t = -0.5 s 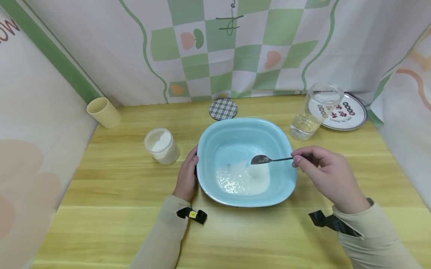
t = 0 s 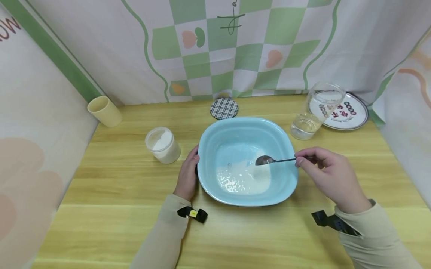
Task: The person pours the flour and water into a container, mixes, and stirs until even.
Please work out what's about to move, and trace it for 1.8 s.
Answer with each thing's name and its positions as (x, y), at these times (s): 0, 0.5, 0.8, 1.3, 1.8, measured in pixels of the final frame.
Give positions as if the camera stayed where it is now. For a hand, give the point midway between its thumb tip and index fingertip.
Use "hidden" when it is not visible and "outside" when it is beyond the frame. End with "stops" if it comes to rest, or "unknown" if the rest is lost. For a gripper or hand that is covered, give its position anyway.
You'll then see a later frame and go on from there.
dark metal spoon: (277, 161) (289, 155) (317, 153) (329, 159) (328, 164)
left hand: (209, 149) (207, 148) (204, 151) (201, 160) (208, 163)
right hand: (306, 158) (322, 157) (352, 160) (351, 168) (344, 175)

